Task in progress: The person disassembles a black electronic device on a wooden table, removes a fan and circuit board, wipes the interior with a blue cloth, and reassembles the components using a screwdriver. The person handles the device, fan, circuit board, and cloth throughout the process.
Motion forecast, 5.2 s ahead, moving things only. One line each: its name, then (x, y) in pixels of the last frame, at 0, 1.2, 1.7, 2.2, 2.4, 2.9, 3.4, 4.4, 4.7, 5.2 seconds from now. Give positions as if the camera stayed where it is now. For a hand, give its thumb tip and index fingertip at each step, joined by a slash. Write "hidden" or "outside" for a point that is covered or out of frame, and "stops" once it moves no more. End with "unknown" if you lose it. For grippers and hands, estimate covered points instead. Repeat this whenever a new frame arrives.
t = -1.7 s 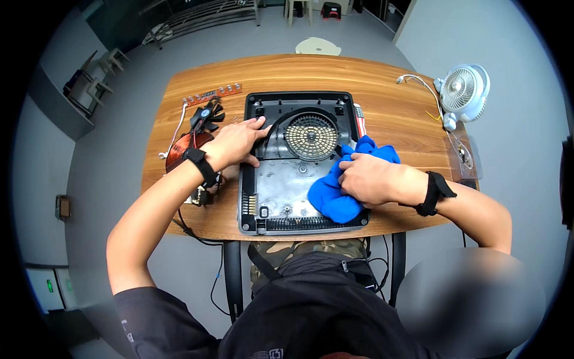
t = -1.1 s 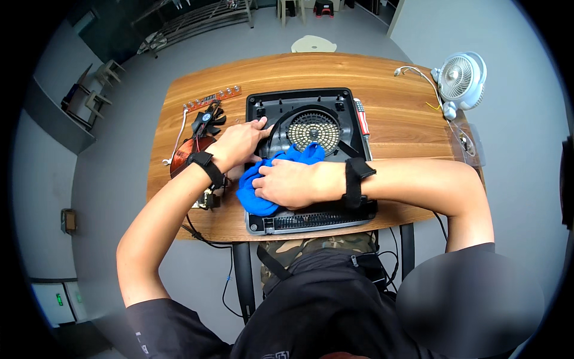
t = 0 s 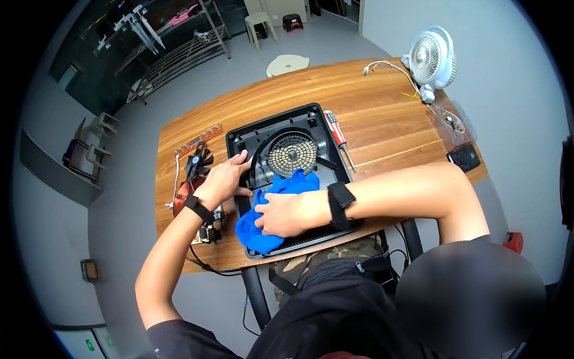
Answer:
blue cloth: (272, 206) (281, 140) (367, 131) (378, 125) stops
black plastic device casing with vent: (289, 180) (289, 180) (289, 180) (289, 180) (295, 178) (291, 172) (275, 180) (252, 147) (273, 156) (286, 170)
left hand: (247, 196)/(250, 161) (248, 197)/(249, 164) (248, 196)/(250, 159) (250, 183)/(249, 160) (276, 178)/(268, 164) (327, 162)/(309, 162) (311, 160)/(298, 175) (177, 148)/(197, 139) (213, 172)/(220, 160) (246, 175)/(234, 189)
right hand: (279, 233)/(271, 230) (306, 134)/(288, 134) (371, 126)/(362, 115) (324, 119)/(337, 114) (321, 134)/(336, 129) (313, 112)/(329, 121) (275, 101)/(297, 115) (289, 103)/(291, 134) (303, 112)/(313, 128) (303, 131)/(324, 138)

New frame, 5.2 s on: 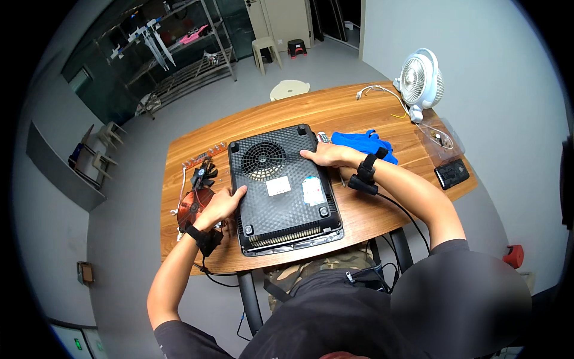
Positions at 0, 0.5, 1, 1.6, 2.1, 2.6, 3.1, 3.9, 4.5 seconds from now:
blue cloth: (364, 145) (364, 145) (364, 145) (351, 149) (297, 129) (259, 145) (272, 145) (296, 165) (315, 150)
left hand: (244, 188)/(234, 202) (246, 188)/(230, 203) (248, 189)/(229, 202) (251, 195)/(232, 194) (284, 232)/(276, 185) (287, 241)/(281, 189) stops
right hand: (297, 151)/(317, 158) (298, 149)/(322, 165) (301, 151)/(324, 158) (349, 165)/(342, 142) (295, 127)/(285, 113) (240, 150)/(250, 147) (257, 148)/(253, 140) (297, 177)/(286, 165) (308, 134)/(312, 127)

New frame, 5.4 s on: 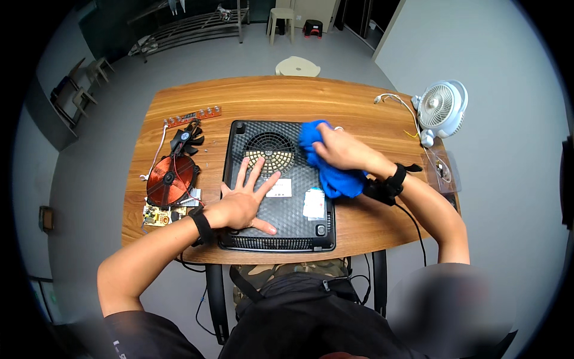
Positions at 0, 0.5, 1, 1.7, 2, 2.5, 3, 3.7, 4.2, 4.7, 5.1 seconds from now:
blue cloth: (330, 163) (310, 159) (312, 201) (326, 207) (332, 209) (318, 156) (290, 133) (290, 136) (264, 144) (256, 120) (250, 138)
left hand: (273, 237)/(277, 176) (276, 224)/(275, 163) stops
right hand: (314, 144)/(320, 132) (295, 158)/(292, 142) (322, 215)/(300, 209) (322, 238)/(307, 241) (341, 236)/(325, 239) (317, 160)/(303, 159) (272, 129)/(261, 119) (282, 132)/(269, 125) (250, 141)/(238, 138) (241, 115)/(235, 111) (232, 160)/(227, 158)

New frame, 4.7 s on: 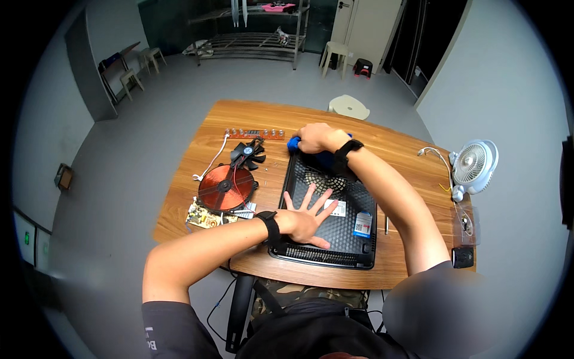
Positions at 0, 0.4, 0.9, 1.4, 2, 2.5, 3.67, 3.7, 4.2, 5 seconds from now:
blue cloth: (316, 153) (311, 168) (316, 174) (324, 180) (321, 183) (338, 208) (368, 239) (372, 241) (430, 226) (431, 235)
left hand: (330, 250)/(335, 203) (329, 251)/(333, 206) (319, 262)/(337, 224) (317, 254)/(336, 222) (315, 252)/(332, 222) (286, 186)/(291, 180) (300, 205)/(304, 185) (301, 205)/(304, 185) (297, 204)/(304, 187) (297, 220)/(305, 197)
right hand: (304, 144)/(297, 139) (290, 184)/(284, 181) (284, 194)/(278, 192) (286, 196)/(280, 192) (300, 189)/(287, 183) (308, 222)/(293, 210) (335, 275)/(334, 269) (341, 275)/(340, 270) (418, 239)/(411, 232) (407, 199)/(410, 188)

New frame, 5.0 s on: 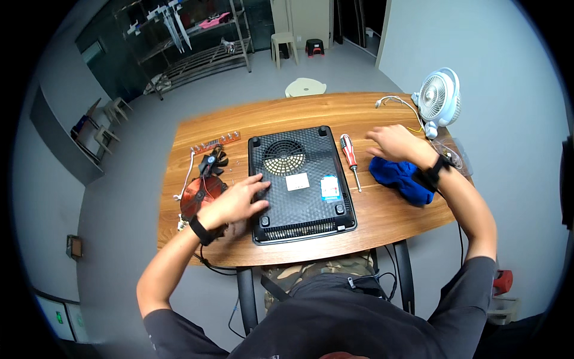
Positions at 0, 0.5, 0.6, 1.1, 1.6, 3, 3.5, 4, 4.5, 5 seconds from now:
black plastic device casing with vent: (300, 183) (300, 183) (300, 183) (300, 182) (299, 183) (294, 180) (291, 180) (259, 186) (249, 185) (269, 170)
left hand: (266, 205)/(267, 182) (267, 213)/(264, 185) (268, 214)/(263, 184) (270, 215)/(253, 183) (271, 218)/(252, 180) (261, 206)/(240, 184) (248, 193)/(243, 186) (212, 193)/(212, 184) (197, 188)/(197, 180) (239, 147)/(235, 140)
right hand: (368, 151)/(370, 140) (315, 127)/(326, 126) (316, 127)/(325, 125) (315, 127)/(325, 125) (316, 127)/(326, 124) (314, 122)/(329, 128) (313, 121)/(325, 129) (284, 127)/(293, 139) (270, 136)/(279, 145) (265, 93)/(284, 107)

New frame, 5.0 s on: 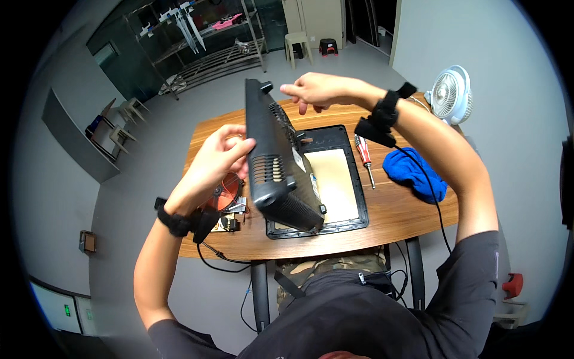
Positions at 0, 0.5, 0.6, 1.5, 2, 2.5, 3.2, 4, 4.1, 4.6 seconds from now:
black plastic device casing with vent: (283, 162) (329, 160) (331, 160) (343, 162) (316, 164) (312, 179) stops
left hand: (254, 140)/(251, 134) (325, 125)/(312, 116) (319, 134)/(308, 121) (298, 183)/(287, 196) (266, 178)/(260, 187) (263, 189)/(254, 196) (261, 187)/(253, 194) (262, 189)/(253, 197) (261, 188)/(251, 197) (216, 179)/(209, 182)
right hand: (280, 90)/(299, 103) (310, 97)/(338, 112) (323, 104)/(346, 114) (374, 127)/(383, 129) (357, 143)/(366, 142) (349, 159)/(358, 161) (346, 158)/(347, 171) (347, 159)/(350, 173) stops

